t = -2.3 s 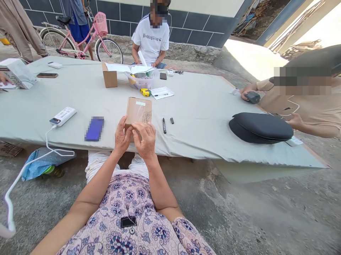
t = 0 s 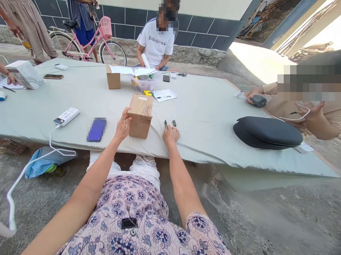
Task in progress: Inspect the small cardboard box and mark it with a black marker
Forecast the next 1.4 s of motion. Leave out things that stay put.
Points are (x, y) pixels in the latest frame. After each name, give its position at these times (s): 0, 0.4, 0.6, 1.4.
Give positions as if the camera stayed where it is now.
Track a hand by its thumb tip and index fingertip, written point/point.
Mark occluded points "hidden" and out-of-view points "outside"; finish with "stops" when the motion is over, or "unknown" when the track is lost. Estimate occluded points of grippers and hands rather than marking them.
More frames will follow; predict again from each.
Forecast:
black marker: (166, 126) (169, 125) (172, 121) (152, 131)
right hand: (167, 130)/(166, 125) (164, 125)/(165, 121) (166, 123)/(168, 120) (153, 131)/(149, 131)

